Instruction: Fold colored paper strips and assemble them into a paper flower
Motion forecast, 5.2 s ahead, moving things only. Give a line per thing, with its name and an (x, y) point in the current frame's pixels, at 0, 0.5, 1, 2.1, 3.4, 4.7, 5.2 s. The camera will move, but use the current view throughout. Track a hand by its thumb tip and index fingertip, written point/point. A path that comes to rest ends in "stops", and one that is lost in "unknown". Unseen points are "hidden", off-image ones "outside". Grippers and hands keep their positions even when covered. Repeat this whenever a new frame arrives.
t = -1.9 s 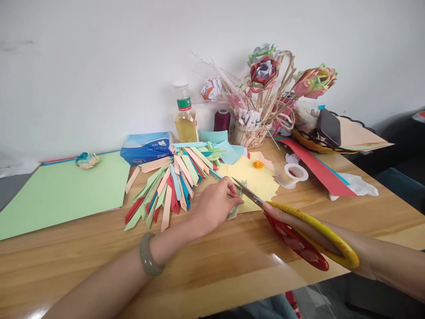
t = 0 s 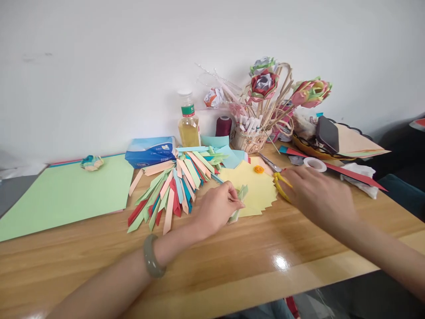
red and yellow scissors: (282, 180) (291, 180) stops
bundle of folded green paper strips: (239, 202) (242, 197) (233, 195) (228, 200) stops
left hand: (242, 205)/(235, 201) (234, 204)/(233, 202) (229, 202)/(227, 202) (231, 198)/(231, 197) (231, 197)/(229, 196) (230, 189)/(233, 192) (230, 190)/(233, 189)
right hand: (278, 183)/(279, 180) (244, 200)/(234, 194) (240, 195)/(230, 194) (239, 196)/(231, 198) (238, 201)/(238, 205) (241, 193)/(241, 197) (237, 190)/(231, 193)

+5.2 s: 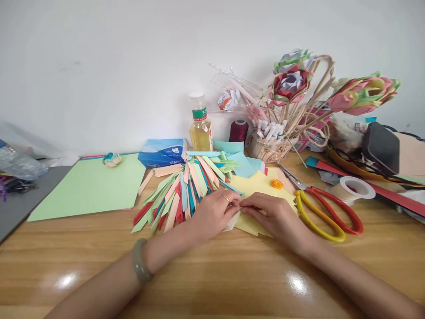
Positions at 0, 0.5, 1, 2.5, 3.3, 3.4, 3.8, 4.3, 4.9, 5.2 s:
bundle of folded green paper strips: (234, 218) (235, 206) (236, 205) (247, 202) (246, 206) (247, 202) (245, 201) (237, 199) (234, 203) (232, 208)
left hand: (237, 205)/(240, 205) (231, 201)/(232, 205) (228, 197)/(228, 203) (236, 211)/(239, 214) (240, 212)/(240, 214) (239, 210)/(239, 212) (236, 203)/(236, 206) (233, 194)/(230, 198) (234, 194)/(229, 198) (238, 196)/(233, 198)
right hand: (245, 207)/(238, 209) (251, 215)/(241, 215) (252, 214)/(249, 219) (257, 207)/(250, 196) (259, 206)/(253, 196) (257, 206)/(251, 181) (240, 210)/(240, 219) (246, 205)/(241, 214) (250, 208)/(242, 211) (254, 211)/(250, 223)

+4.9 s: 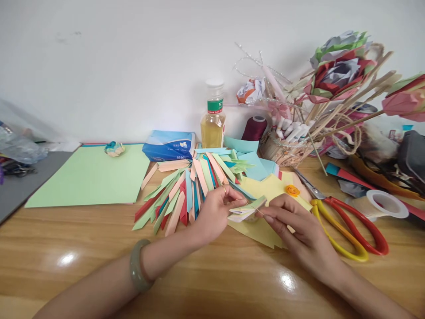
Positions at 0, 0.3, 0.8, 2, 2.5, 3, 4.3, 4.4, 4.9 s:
bundle of folded green paper strips: (248, 210) (248, 216) (255, 225) (257, 234) (253, 230) (251, 228) (246, 229) (244, 230) (248, 214)
left hand: (249, 201)/(243, 204) (255, 204)/(248, 205) (257, 206)/(248, 210) (260, 219)/(249, 214) (258, 225)/(258, 224) (255, 226)/(253, 228) (245, 223)/(245, 224) (242, 222)/(244, 224) (238, 217)/(241, 220)
right hand: (267, 218)/(257, 220) (274, 224)/(267, 236) (279, 224)/(278, 243) (273, 228)/(270, 245) (267, 225)/(256, 227) (268, 218)/(257, 219) (261, 229)/(253, 227) (259, 224)/(250, 220) (253, 213)/(245, 209)

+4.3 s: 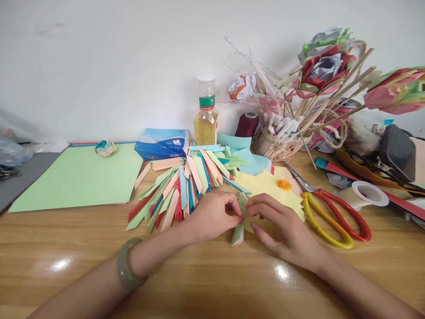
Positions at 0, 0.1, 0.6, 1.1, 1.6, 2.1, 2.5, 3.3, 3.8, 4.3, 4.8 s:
bundle of folded green paper strips: (240, 222) (238, 224) (242, 208) (240, 206) (238, 203) (238, 207) (240, 205) (240, 199) (231, 180) (216, 162) (233, 168)
left hand: (239, 217)/(239, 218) (236, 217)/(238, 218) (232, 212)/(235, 214) (232, 206)/(232, 210) (233, 203)/(231, 205) (228, 186)/(221, 186) (235, 212)/(230, 195) (239, 202)/(233, 188) (226, 173)/(217, 169) (213, 156)/(212, 147) (182, 127)/(209, 149)
right hand: (254, 222)/(246, 220) (252, 217)/(244, 214) (247, 207)/(239, 203) (245, 205)/(236, 202) (247, 209)/(243, 212) (252, 211)/(251, 216) (262, 204)/(257, 205) (247, 209)/(239, 204) (232, 187)/(240, 206) (217, 172)/(216, 175) (246, 168)/(237, 170)

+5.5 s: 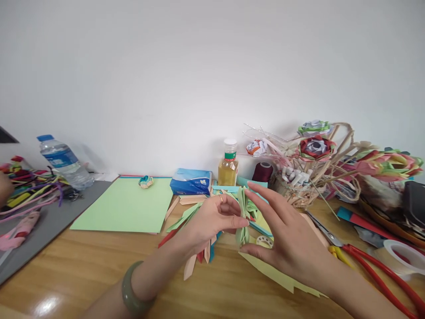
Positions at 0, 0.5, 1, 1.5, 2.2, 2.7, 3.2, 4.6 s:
bundle of folded green paper strips: (243, 218) (243, 215) (245, 218) (246, 219) (246, 222) (249, 214) (248, 215) (242, 230)
left hand: (254, 222)/(242, 213) (251, 221)/(243, 211) (256, 229)/(246, 216) (254, 226)/(246, 216) (258, 257)/(264, 202) (248, 236)/(253, 195) (244, 241)/(254, 203) (241, 238)/(238, 230)
right hand: (242, 243)/(244, 192) (256, 222)/(251, 205) (252, 220)/(251, 218) (259, 217)/(253, 221) (257, 223)/(257, 231) (257, 216)/(260, 221) (259, 215)/(257, 224) (248, 226)/(248, 233)

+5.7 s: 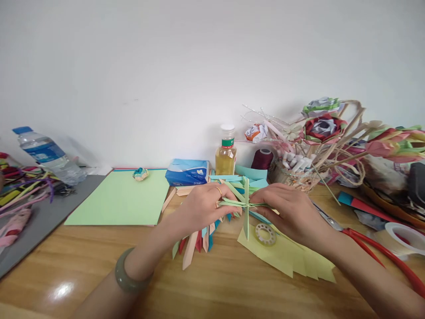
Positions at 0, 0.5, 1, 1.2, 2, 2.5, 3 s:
left hand: (238, 206)/(233, 203) (239, 205)/(228, 206) (239, 209)/(238, 209) (240, 210)/(235, 213) (234, 204)/(235, 208) (231, 199)/(234, 201) (236, 204)/(239, 208)
right hand: (255, 204)/(254, 207) (257, 204)/(255, 206) (253, 208)/(247, 209) (254, 210)/(246, 208) (250, 208)/(245, 202) (261, 212)/(263, 210) (257, 211)/(252, 197)

